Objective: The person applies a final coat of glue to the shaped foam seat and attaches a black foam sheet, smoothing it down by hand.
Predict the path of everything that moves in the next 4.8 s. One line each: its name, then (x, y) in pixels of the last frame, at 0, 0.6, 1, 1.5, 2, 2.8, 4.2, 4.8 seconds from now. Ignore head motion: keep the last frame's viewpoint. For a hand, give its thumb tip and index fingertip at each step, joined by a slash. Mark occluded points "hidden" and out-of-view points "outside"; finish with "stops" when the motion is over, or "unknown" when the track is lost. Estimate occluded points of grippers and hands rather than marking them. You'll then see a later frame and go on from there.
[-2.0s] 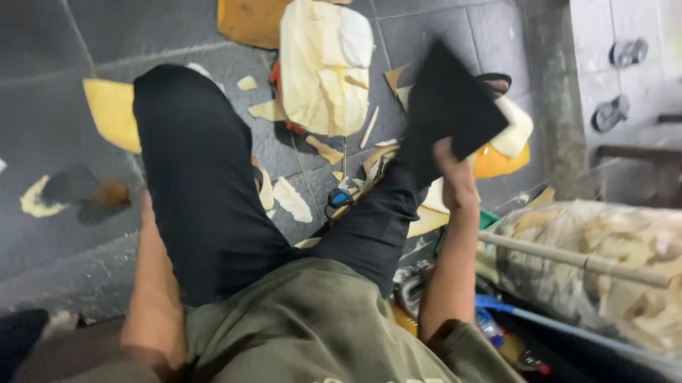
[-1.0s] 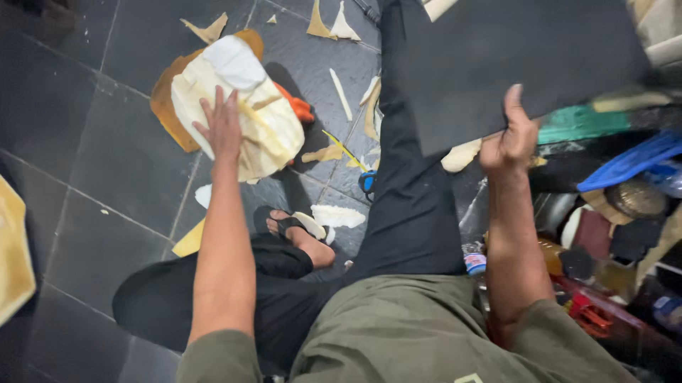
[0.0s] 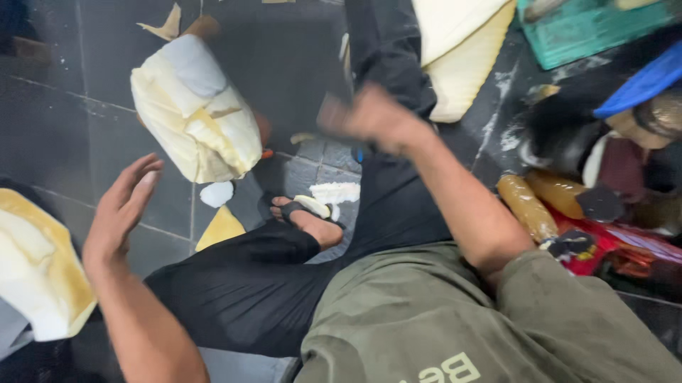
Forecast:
black foam sheet: (288, 74) (375, 33) (486, 100) (504, 111) stops
rectangular cream foam sheet: (453, 23) (453, 23) (453, 23) (453, 23) outside (272, 145) (215, 148) (296, 118)
ribbed oval foam piece with orange back: (469, 72) (469, 72) (469, 72) (469, 72) (469, 72) (469, 72) (441, 12) outside
left hand: (154, 180)/(156, 162) (186, 208)/(183, 181) (196, 201)/(195, 181) (211, 199)/(211, 181) (198, 188)/(190, 155) (221, 188)/(190, 173) (195, 190)/(148, 171) (267, 145)/(265, 123)
right hand: (334, 109)/(331, 107) (419, 55)/(438, 32) (516, 85)/(535, 45) (458, 20)/(478, 21) outside (323, 147)/(323, 124) (459, 30)/(457, 22) (418, 3)/outside

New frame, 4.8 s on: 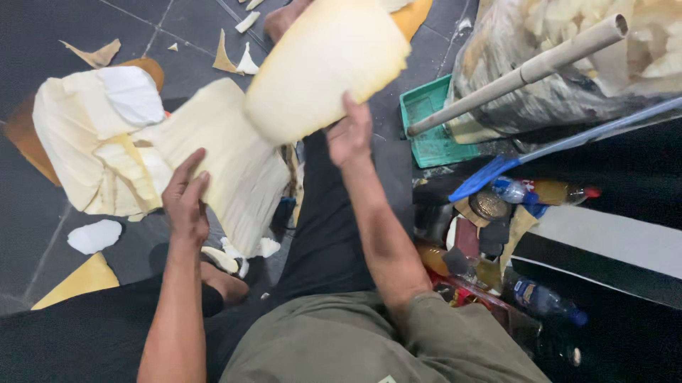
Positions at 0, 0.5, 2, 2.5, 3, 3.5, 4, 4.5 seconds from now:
shaped cream foam seat: (101, 138) (101, 138) (101, 138) (130, 133) (128, 118) (136, 151) (153, 162) (149, 158)
rectangular cream foam sheet: (229, 160) (272, 213) stops
ribbed oval foam piece with orange back: (325, 64) (252, 139) (281, 124) (302, 92) (303, 81) (289, 97) (259, 122) (253, 110)
left hand: (199, 174)/(200, 156) (235, 183)/(251, 183) (35, 197)/(98, 194) (67, 125)/(72, 150) (77, 128)/(113, 141) (87, 145)/(115, 159) (97, 168)/(60, 161) (199, 173)/(201, 142)
right hand: (347, 96)/(351, 80) (272, 163)/(267, 157) (292, 138)/(290, 136) (285, 130)/(278, 130) (286, 121)/(281, 123) (274, 128)/(277, 131) (247, 146)/(253, 131) (261, 137)/(247, 125)

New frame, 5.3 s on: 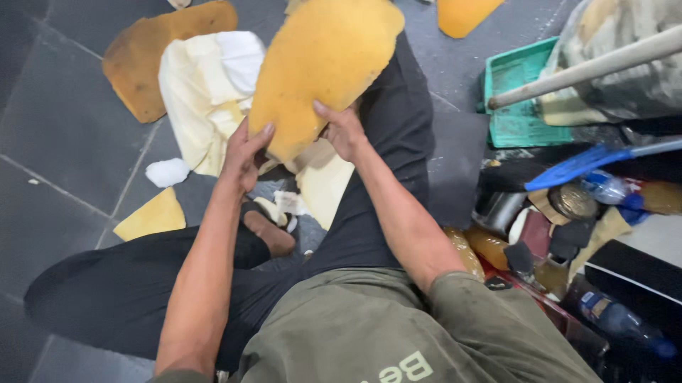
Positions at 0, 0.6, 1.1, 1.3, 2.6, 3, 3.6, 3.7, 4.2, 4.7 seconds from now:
shaped cream foam seat: (210, 98) (210, 98) (210, 98) (210, 98) (210, 98) (232, 132) (200, 154) (173, 166) stops
ribbed oval foam piece with orange back: (323, 69) (506, 16) (449, 115) stops
irregular orange-brown foam sheet: (144, 62) (144, 62) (144, 62) (144, 62) (308, 71) (333, 80) (318, 89) (315, 90) (316, 96) (310, 92)
left hand: (274, 125)/(272, 113) (233, 186)/(238, 157) (95, 171)/(100, 143) (49, 110)/(71, 96) (282, 110)/(302, 100) (267, 126)/(250, 82) (195, 112)/(186, 109) (235, 109)/(212, 98) (260, 105)/(229, 69) (225, 111)/(203, 95)
right hand: (310, 102)/(312, 91) (497, 56)/(541, 21) (465, 130)/(495, 112) (431, 105)/(452, 79) (375, 78)/(335, 73) (363, 109)/(363, 88) (315, 126)/(333, 104) (311, 130)/(328, 105) (310, 136)/(325, 112) (321, 128)/(328, 101)

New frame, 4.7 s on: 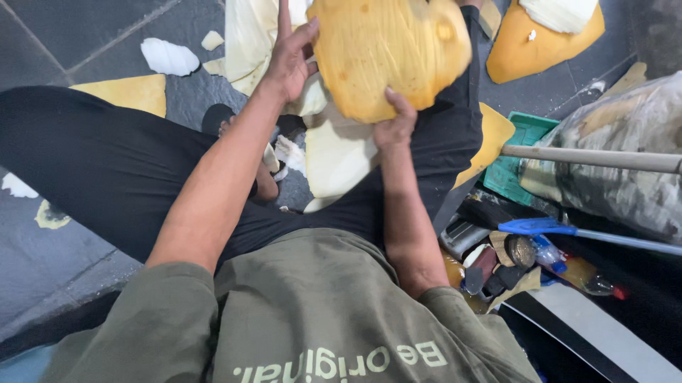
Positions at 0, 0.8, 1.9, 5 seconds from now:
irregular orange-brown foam sheet: (386, 53) (362, 43) (374, 68) (371, 68)
left hand: (323, 23)/outside (340, 54)/(310, 0) (342, 17)/outside unknown
right hand: (389, 92)/(401, 70) (381, 58)/(403, 33) (416, 81)/(407, 58) (379, 85)/(398, 66)

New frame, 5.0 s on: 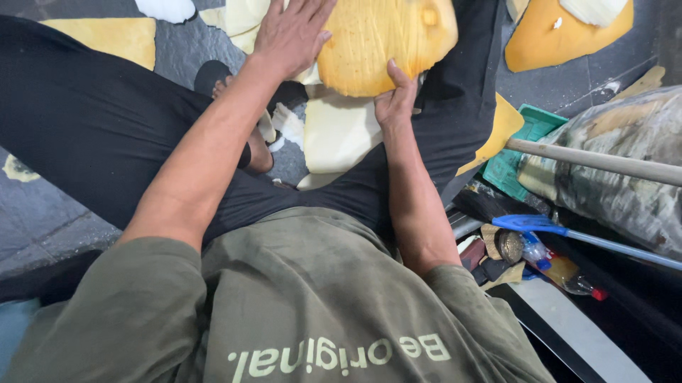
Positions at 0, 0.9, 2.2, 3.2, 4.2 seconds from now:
shaped cream foam seat: (250, 21) (288, 24) (289, 49) stops
irregular orange-brown foam sheet: (384, 43) (383, 33) outside outside outside
right hand: (389, 62)/(412, 43) (406, 55)/(426, 34) outside (332, 40)/(329, 28) (315, 3)/outside

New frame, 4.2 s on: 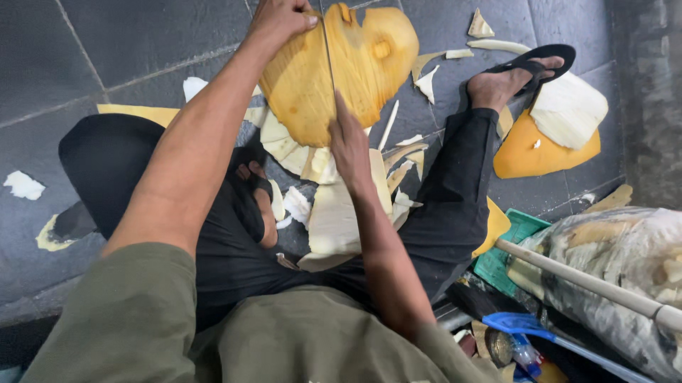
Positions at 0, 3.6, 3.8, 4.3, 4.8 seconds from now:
irregular orange-brown foam sheet: (325, 74) (421, 103) (374, 112) (329, 160) (376, 136)
knobbly orange foam offcut: hidden hidden (492, 119) (560, 203) (531, 190)
long thin knife: (329, 64) (383, 195) hidden hidden hidden
left hand: (329, 28)/(319, 30) (483, 27)/(464, 9) outside/(356, 13) (358, 75)/(362, 80) (339, 103)/(336, 69)
right hand: (333, 130)/(338, 98) (470, 157)/(448, 124) (480, 168)/(489, 150) (373, 176)/(371, 165) (387, 144)/(399, 123)

